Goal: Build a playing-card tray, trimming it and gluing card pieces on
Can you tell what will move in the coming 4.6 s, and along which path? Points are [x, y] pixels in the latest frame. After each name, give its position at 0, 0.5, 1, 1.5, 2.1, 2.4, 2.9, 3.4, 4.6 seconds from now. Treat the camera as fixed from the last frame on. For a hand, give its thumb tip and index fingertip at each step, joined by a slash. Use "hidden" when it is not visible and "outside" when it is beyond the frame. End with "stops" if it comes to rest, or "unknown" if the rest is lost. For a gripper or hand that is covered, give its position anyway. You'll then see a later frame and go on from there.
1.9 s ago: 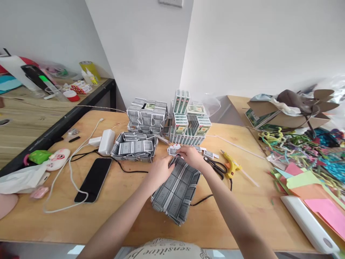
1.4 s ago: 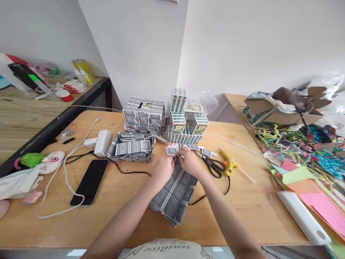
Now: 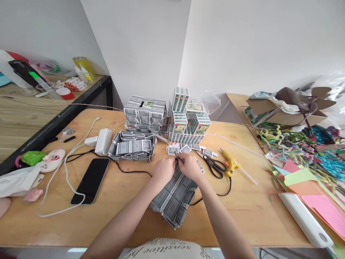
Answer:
playing-card tray: [174, 193] [175, 193] [176, 195] [174, 193] [173, 194] [174, 191] [176, 189] [177, 187] [178, 186]
left hand: [174, 161]/[174, 163] [174, 161]/[174, 164] [175, 162]/[173, 164] [176, 162]/[181, 155] [172, 162]/[179, 154] [171, 162]/[177, 153] [170, 161]/[175, 153] stops
right hand: [180, 160]/[175, 161] [180, 158]/[175, 161] [182, 158]/[174, 161] [188, 168]/[185, 164] [186, 163]/[181, 160] [187, 161]/[183, 155] [190, 165]/[187, 157] [195, 165]/[193, 156] [196, 162]/[190, 157]

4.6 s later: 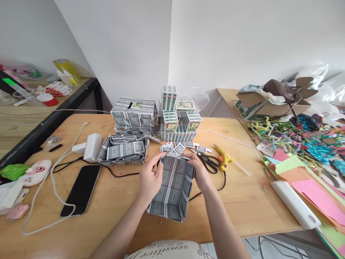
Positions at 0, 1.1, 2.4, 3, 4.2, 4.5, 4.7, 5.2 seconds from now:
playing-card tray: [171, 187] [171, 185] [171, 187] [170, 187] [170, 185] [171, 184] [171, 184] [177, 197]
black-handled scissors: [207, 160] [207, 160] [207, 160] [207, 160] [205, 159] [204, 158] [203, 161] [205, 175]
left hand: [161, 163]/[165, 154] [165, 162]/[172, 157] [166, 162]/[171, 156] [170, 155]/[172, 157] [171, 158]/[171, 155] [167, 158]/[163, 145] [163, 166]/[157, 151] [171, 172]/[171, 158]
right hand: [189, 160]/[183, 156] [179, 158]/[174, 156] [178, 157]/[175, 156] [178, 156]/[175, 157] [198, 157]/[195, 155] [211, 165]/[208, 161] [208, 166]/[209, 164] [204, 175]/[210, 170]

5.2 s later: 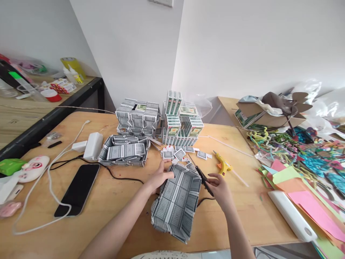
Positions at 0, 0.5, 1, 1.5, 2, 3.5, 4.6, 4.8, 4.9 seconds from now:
playing-card tray: [176, 201] [164, 163] [162, 164] [162, 164] [165, 165] [165, 166] [169, 168] stops
black-handled scissors: [205, 181] [205, 181] [191, 180] [196, 179] [201, 179] [200, 186] stops
left hand: [172, 176]/[172, 162] [154, 165]/[149, 142] [152, 167]/[147, 146] [152, 167]/[149, 149] [156, 170]/[158, 151] [155, 172]/[158, 152] [159, 164]/[174, 145] stops
right hand: [204, 181]/[209, 176] [223, 186]/[194, 185] [206, 175]/[185, 187] [208, 172]/[190, 184] [218, 173]/[195, 182] [210, 183]/[192, 191] [209, 180]/[190, 187] stops

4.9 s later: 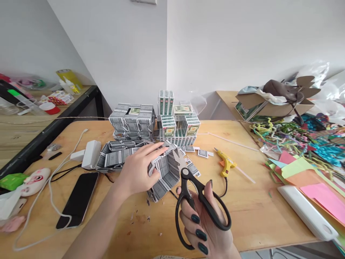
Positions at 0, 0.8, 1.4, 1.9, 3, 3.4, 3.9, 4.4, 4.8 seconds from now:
black-handled scissors: [192, 189] [197, 187] [198, 191] [196, 187] [191, 185] [186, 187] [185, 187] [193, 188] [195, 187]
right hand: [204, 183]/[183, 193] [208, 182]/[191, 194] [196, 194]/[188, 192] [202, 196]/[188, 188] [190, 190]/[181, 188] [181, 194]/[179, 194] [183, 200]/[181, 186] [201, 198]/[185, 190] [206, 180]/[188, 195]

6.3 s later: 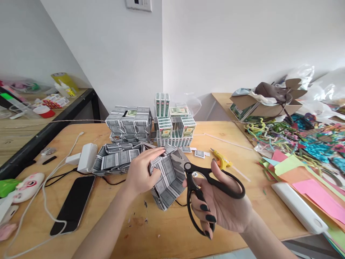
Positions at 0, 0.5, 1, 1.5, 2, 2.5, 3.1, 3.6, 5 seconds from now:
playing-card tray: [167, 178] [167, 177] [167, 176] [167, 175] [168, 176] [166, 178] [171, 182] [172, 185] [175, 192]
black-handled scissors: [198, 183] [183, 188] [178, 186] [180, 187] [186, 184] [181, 185] [192, 183] [197, 185] [210, 174]
left hand: [155, 168]/[166, 152] [155, 165]/[164, 150] [154, 164]/[162, 149] [155, 166]/[167, 149] [156, 166]/[167, 150] [163, 153]/[166, 148] [162, 156]/[166, 157] [160, 161]/[164, 163] [164, 162]/[165, 165]
right hand: [212, 164]/[188, 187] [188, 197]/[173, 188] [177, 198]/[168, 188] [182, 199]/[171, 189] [197, 189]/[176, 186] [192, 193]/[172, 189] [206, 183]/[185, 183] [213, 185]/[190, 184] [232, 173]/[197, 170]

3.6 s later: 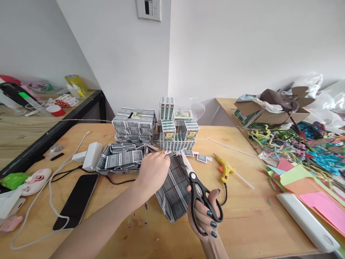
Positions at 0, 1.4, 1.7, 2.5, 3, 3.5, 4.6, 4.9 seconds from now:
playing-card tray: [174, 187] [175, 194] [173, 194] [173, 194] [173, 194] [173, 192] [171, 186] [169, 188]
black-handled scissors: [198, 189] [211, 179] [194, 189] [206, 191] [206, 188] [200, 186] [202, 198] [203, 202]
left hand: [162, 163]/[166, 165] [166, 164]/[167, 167] [184, 156]/[184, 144] [130, 112]/[131, 112] [131, 114]/[130, 112] [158, 178]/[151, 176] [166, 172]/[170, 152] [163, 170]/[167, 151]
right hand: [214, 191]/[191, 188] [235, 179]/[199, 174] [218, 185]/[181, 189] [225, 191]/[193, 189] [224, 188]/[195, 188] [216, 188]/[191, 187] unknown

